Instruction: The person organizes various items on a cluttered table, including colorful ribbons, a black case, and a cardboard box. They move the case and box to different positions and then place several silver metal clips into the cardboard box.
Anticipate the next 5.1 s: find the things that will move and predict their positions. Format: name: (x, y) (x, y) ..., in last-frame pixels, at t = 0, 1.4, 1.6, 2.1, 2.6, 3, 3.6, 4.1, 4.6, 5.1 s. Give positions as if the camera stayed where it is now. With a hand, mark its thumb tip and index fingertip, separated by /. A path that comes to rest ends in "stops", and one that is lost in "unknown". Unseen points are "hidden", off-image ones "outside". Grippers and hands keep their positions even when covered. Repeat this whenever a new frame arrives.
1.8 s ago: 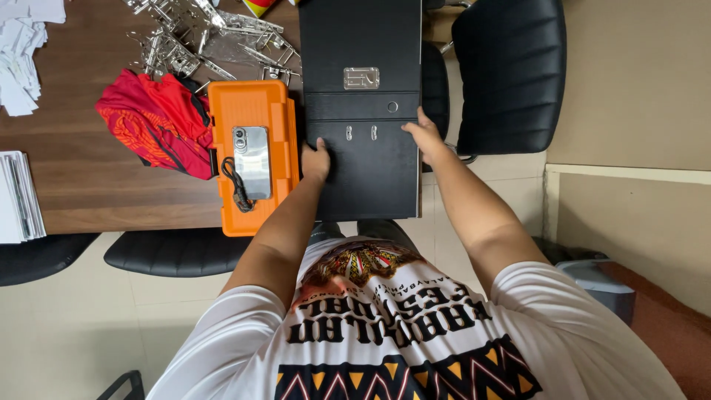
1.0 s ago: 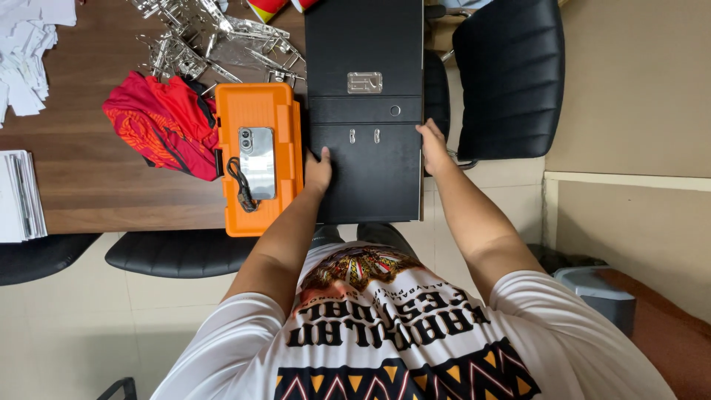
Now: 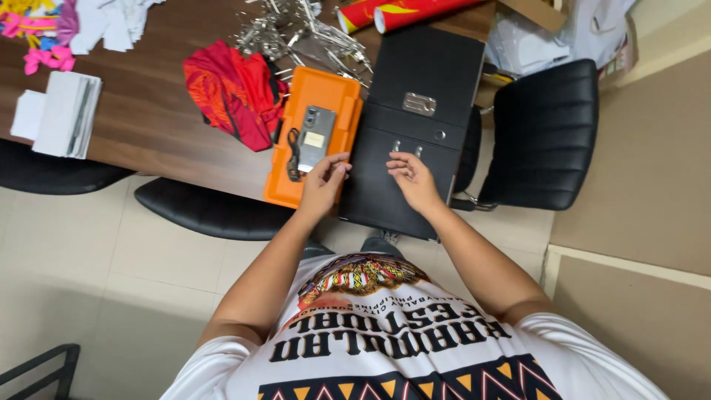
red patterned cloth: (231, 93) (231, 93) (231, 93) (231, 93) (277, 50) (242, 35) (232, 52) stops
open cardboard box: hidden hidden hidden hidden hidden hidden outside outside outside (146, 12)
left hand: (343, 167)/(347, 155) (219, 123)/(227, 114) (205, 101)/(215, 95) (224, 72)/(230, 65) (273, 92)/(272, 69) (212, 1)/outside outside outside outside (90, 35)/(89, 35)
right hand: (394, 172)/(392, 155) (282, 108)/(279, 97) (276, 96)/(273, 85) (289, 84)/(290, 72) (281, 112)/(296, 87) (256, 30)/(268, 6) outside outside outside (242, 82)/(249, 59)

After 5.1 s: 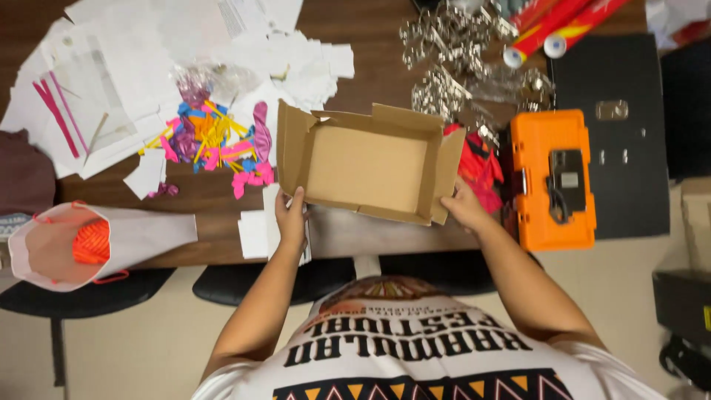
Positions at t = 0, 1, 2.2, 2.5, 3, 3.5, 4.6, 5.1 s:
red patterned cloth: (478, 164) (474, 173) (469, 191) stops
open cardboard box: (367, 164) (367, 200) (362, 214) stops
silver metal binder clip: hidden hidden hidden (434, 118) (438, 123) (437, 112) (346, 205) (331, 192)
left hand: (297, 191)/(283, 186) (301, 235)/(302, 226) (349, 213)/(347, 196) (415, 158)/(419, 147) (426, 127)/(429, 115) (422, 126)/(426, 113) (353, 211)/(346, 188) (330, 213)/(329, 196)
right hand: (443, 198)/(438, 171) (462, 221)/(468, 198) (460, 185)/(466, 170) (468, 164)/(470, 154) (428, 138)/(428, 124) (435, 118)/(431, 117) (359, 227)/(356, 182) (338, 204)/(332, 171)

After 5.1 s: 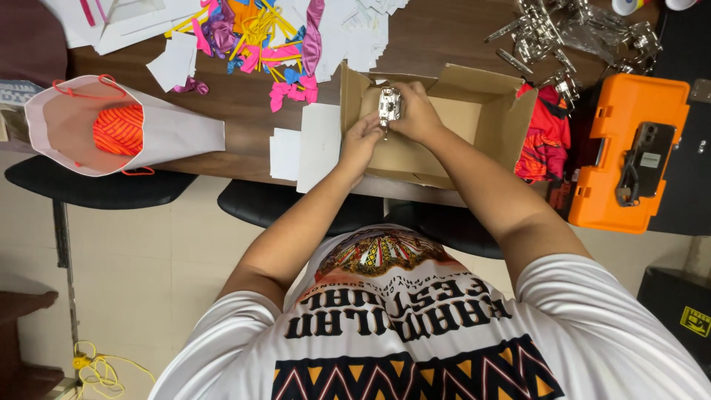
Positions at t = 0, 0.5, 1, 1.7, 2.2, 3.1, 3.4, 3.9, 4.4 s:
silver metal binder clip: (389, 107) (355, 98) (377, 84) stops
silver metal binder clip: (563, 87) (563, 87) (563, 87) (563, 87) (540, 69) (583, 35) (511, 79) (439, 118) (423, 122)
left hand: (379, 132)/(381, 113) (375, 151)/(388, 147) (384, 149)/(397, 139) (505, 126)/(519, 121) (513, 64)/(520, 51) (589, 40)/(613, 11) (516, 95)/(538, 70) (428, 105)/(438, 90) (414, 102)/(420, 85)
right hand: (390, 124)/(393, 82) (356, 116)/(364, 82) (389, 130)/(401, 101) (542, 130)/(552, 115) (534, 86)/(540, 75) (573, 61)/(575, 48) (521, 113)/(512, 99) (436, 168)/(463, 100) (431, 148)/(430, 98)

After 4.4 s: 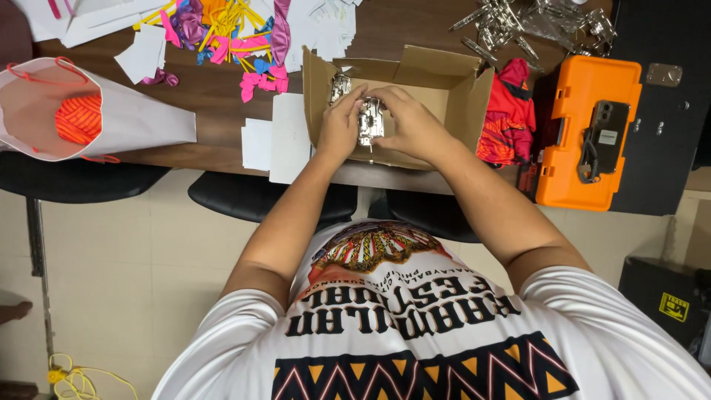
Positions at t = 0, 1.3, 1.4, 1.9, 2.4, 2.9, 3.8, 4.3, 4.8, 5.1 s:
silver metal binder clip: (370, 120) (348, 89) (348, 88) (346, 91) (340, 83) stops
silver metal binder clip: hidden hidden hidden hidden hidden (480, 45) (480, 41) (495, 31) (525, 17) (443, 65)
left hand: (360, 100)/(364, 83) (329, 101)/(332, 88) (329, 102)/(333, 88) (329, 104)/(335, 92) (363, 117)/(371, 109) (425, 126)/(434, 120) (490, 50)/(490, 39) (495, 46)/(497, 35) (453, 49)/(454, 18) (412, 95)/(410, 61)
right hand: (374, 145)/(367, 95) (354, 105)/(356, 71) (354, 104)/(354, 71) (352, 113)/(348, 69) (363, 115)/(361, 88) (457, 135)/(456, 122) (472, 54)/(472, 46) (489, 27)/(489, 26) (509, 70)/(513, 69) (449, 101)/(451, 101)

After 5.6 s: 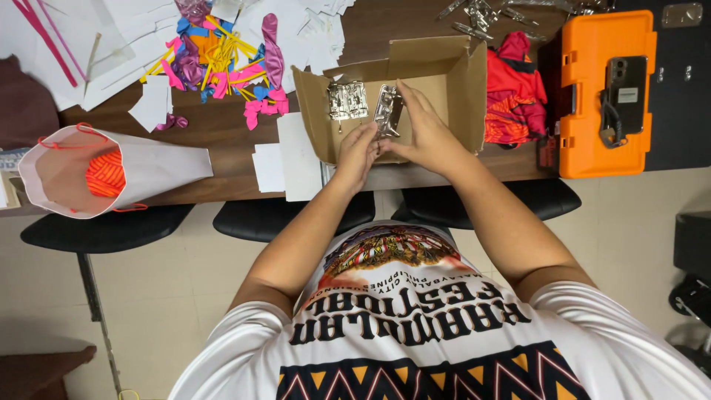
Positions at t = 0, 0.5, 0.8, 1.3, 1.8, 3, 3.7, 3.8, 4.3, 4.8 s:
silver metal binder clip: (388, 110) (388, 103) (383, 96) (380, 88) (381, 87) (399, 88) stops
silver metal binder clip: hidden hidden hidden hidden hidden hidden (481, 18) (481, 18) (479, 12) (541, 8)
left hand: (370, 127)/(379, 125) (370, 117)/(366, 103) (365, 117)/(366, 105) (374, 113)/(375, 104) (375, 116)/(377, 107) (495, 115)/(502, 107) (497, 60)/(501, 48) (496, 55)/(501, 42) (507, 50)/(511, 38) (498, 66)/(503, 52)
right hand: (384, 147)/(399, 84) (392, 120)/(389, 79) (387, 115)/(380, 79) (386, 107)/(388, 71) (387, 105)/(384, 71) (514, 122)/(513, 108) (484, 52)/(484, 41) (475, 41)/(477, 30) (483, 13)/(478, 15) (539, 26)/(532, 33)

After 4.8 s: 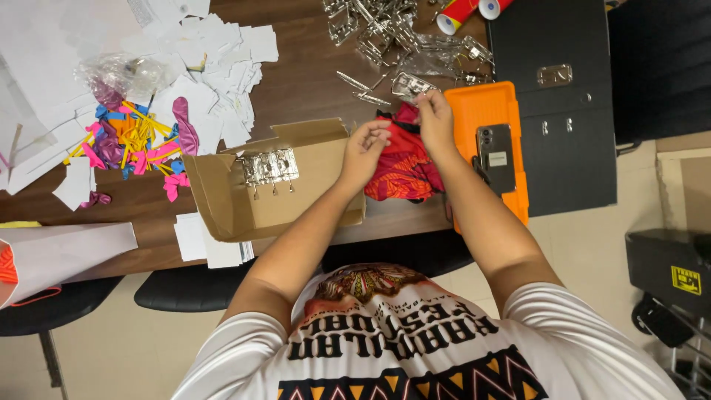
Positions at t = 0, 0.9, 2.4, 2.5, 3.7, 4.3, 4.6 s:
silver metal binder clip: (412, 87) (402, 156) (317, 167) (330, 168) stops
left hand: (385, 138)/(388, 124) (365, 169)/(366, 168) (305, 179)/(317, 165) (321, 174)/(330, 176) (330, 186)/(324, 181) (321, 190)/(322, 188) (309, 207)/(313, 197)
right hand: (421, 97)/(417, 103) (435, 157)/(436, 172) (323, 189)/(320, 148) (329, 186)/(322, 151) (338, 172)/(325, 150) (330, 184)/(341, 176) (327, 205)/(334, 188)

